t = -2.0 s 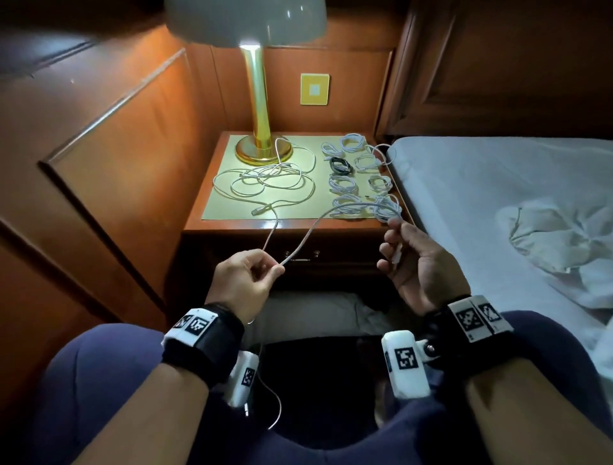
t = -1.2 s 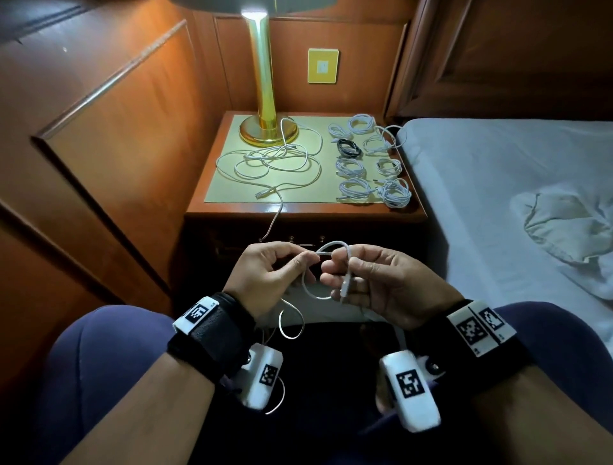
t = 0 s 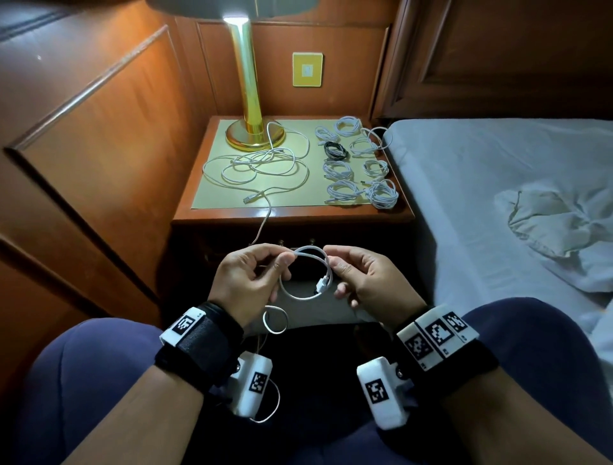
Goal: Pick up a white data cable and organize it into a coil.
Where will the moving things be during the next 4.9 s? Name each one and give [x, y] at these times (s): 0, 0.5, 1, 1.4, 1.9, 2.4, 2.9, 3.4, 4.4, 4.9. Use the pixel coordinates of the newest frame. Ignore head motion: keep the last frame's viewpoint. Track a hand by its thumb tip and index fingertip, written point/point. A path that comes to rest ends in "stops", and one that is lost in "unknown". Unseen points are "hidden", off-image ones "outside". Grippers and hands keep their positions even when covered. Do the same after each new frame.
white data cable: [306, 270] [313, 270] [351, 209] [339, 240] [345, 240] [323, 274] [314, 285] [361, 228] [330, 268] [361, 227]
left hand: [288, 254]/[293, 256] [294, 258]/[300, 256] [265, 247]/[261, 254] [306, 279]/[308, 281] [302, 277]/[313, 280] [306, 265]/[304, 250] [309, 267]/[309, 278] [252, 235]/[251, 241] [285, 251]/[290, 249] [305, 269]/[302, 281]
right hand: [331, 259]/[322, 253] [337, 251]/[324, 267] [382, 222]/[363, 228] [351, 240]/[344, 248] [353, 240]/[347, 246] [334, 261]/[336, 283] [324, 262]/[324, 293] [402, 215]/[398, 240] [349, 243]/[366, 266] [378, 226]/[374, 247]

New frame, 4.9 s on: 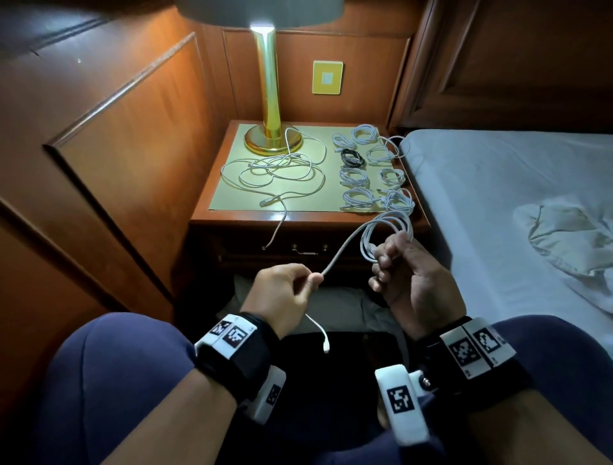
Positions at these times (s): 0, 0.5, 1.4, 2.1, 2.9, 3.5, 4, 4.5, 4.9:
white data cable: [378, 235] [338, 280] [379, 248] [340, 282] [339, 278] [336, 279] [348, 267] [356, 252] [365, 244]
left hand: [320, 275]/[316, 286] [343, 290]/[333, 293] [314, 289]/[310, 251] [346, 294]/[339, 261] [329, 275]/[330, 267] [330, 276]/[317, 264] [342, 268]/[341, 289] [325, 296]/[333, 259] [351, 304]/[356, 304]
right hand: [396, 235]/[392, 256] [338, 279]/[347, 306] [416, 222]/[418, 259] [358, 255]/[375, 290] [359, 251]/[354, 278] [353, 250]/[351, 278] [365, 241]/[364, 275] [390, 232]/[385, 255] [400, 236]/[393, 251]

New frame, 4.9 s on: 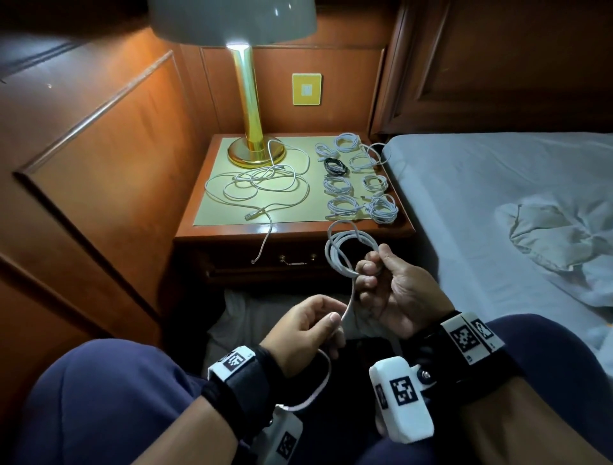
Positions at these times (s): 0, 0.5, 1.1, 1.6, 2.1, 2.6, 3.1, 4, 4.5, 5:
white data cable: [349, 253] [332, 289] [344, 276] [336, 284] [334, 285] [354, 259] [333, 290] [324, 303] [331, 291] [327, 297]
left hand: [338, 315]/[344, 314] [324, 289]/[315, 287] [313, 287]/[315, 292] [325, 305]/[328, 297] [316, 299]/[313, 266] [339, 328]/[346, 326] [311, 289]/[317, 288] [302, 282]/[306, 281] [302, 292]/[309, 285] [301, 292]/[302, 293]
right hand: [383, 243]/[376, 259] [341, 273]/[352, 303] [368, 246]/[383, 273] [354, 254]/[366, 284] [355, 256]/[369, 286] [364, 252]/[353, 274] [334, 280]/[340, 301] [323, 288]/[329, 309] [338, 272]/[332, 294] [333, 280]/[330, 296]

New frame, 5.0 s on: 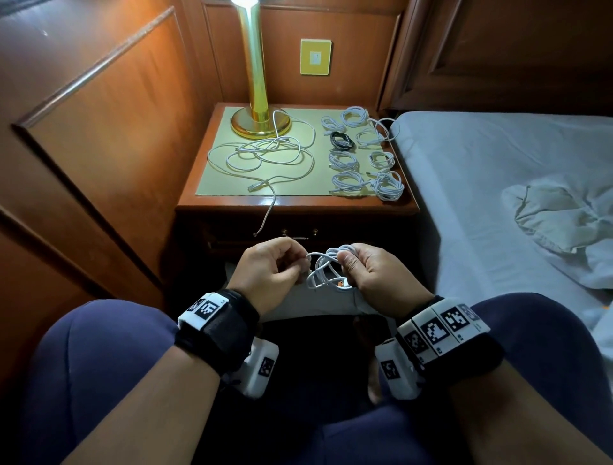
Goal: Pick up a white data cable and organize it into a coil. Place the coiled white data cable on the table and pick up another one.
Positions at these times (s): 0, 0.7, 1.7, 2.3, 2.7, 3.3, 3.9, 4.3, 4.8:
white data cable: [329, 268] [335, 259] [326, 241] [301, 197] [297, 144] [314, 145] [295, 148] [291, 156] [290, 156]
left hand: [304, 262]/[305, 264] [332, 284]/[318, 268] [322, 251]/[307, 234] [298, 195]/[297, 197] [294, 155]/[298, 158] [275, 182]/[275, 182] [237, 162]/[240, 156] [227, 155]/[229, 153] [226, 155]/[229, 154]
right hand: [336, 251]/[332, 267] [347, 240]/[348, 264] [349, 224]/[347, 249] [320, 202]/[326, 198] [316, 162]/[319, 159] [328, 156]/[337, 156] [316, 165]/[320, 163] [306, 169]/[315, 175] [305, 172]/[314, 173]

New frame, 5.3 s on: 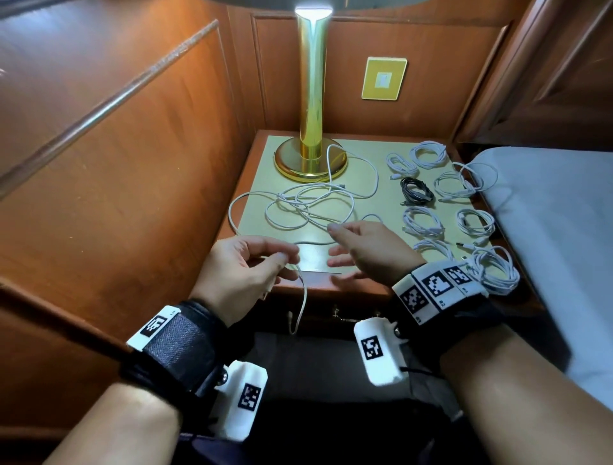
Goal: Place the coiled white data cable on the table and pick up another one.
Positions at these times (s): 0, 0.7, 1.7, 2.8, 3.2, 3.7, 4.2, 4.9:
tangled white data cable: [305, 204] [292, 203] [303, 205] [298, 203] [291, 200] [285, 213] [291, 222] [290, 231]
left hand: [282, 257]/[291, 257] [257, 265]/[268, 286] [263, 276]/[235, 275] [174, 227]/[187, 202] [192, 237]/[208, 216] [248, 240]/[264, 239] [253, 254]/[265, 246] [203, 236]/[211, 215]
right hand: [328, 222]/[329, 233] [340, 200]/[328, 200] [324, 247]/[328, 266] [309, 246]/[327, 234] [310, 194]/[308, 190] [271, 230]/[306, 247] [297, 239]/[317, 209] [307, 301]/[314, 308]

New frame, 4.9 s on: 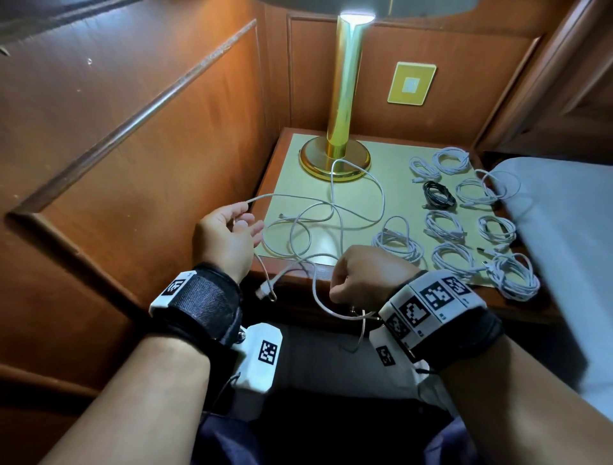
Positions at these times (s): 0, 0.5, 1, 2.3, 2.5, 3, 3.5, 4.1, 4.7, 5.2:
tangled white data cable: [316, 225] [317, 231] [316, 227] [298, 214] [307, 223] [318, 243] [337, 267] [321, 238] [319, 303] [343, 318]
left hand: [237, 224]/[246, 205] [246, 229]/[252, 209] [246, 221]/[248, 200] [234, 218]/[237, 204] [232, 216]/[234, 203] [234, 211]/[230, 202] [276, 218]/[276, 214] [267, 226]/[268, 219] [240, 195]/[231, 181] [303, 156]/[293, 110]
right hand: [334, 292]/[339, 299] [328, 272]/[332, 243] [329, 221]/[344, 243] [285, 262]/[282, 251] [285, 283]/[288, 272] [349, 221]/[354, 237] [399, 249]/[411, 301] [312, 273]/[318, 270] [388, 437]/[412, 430] [388, 414]/[413, 415]

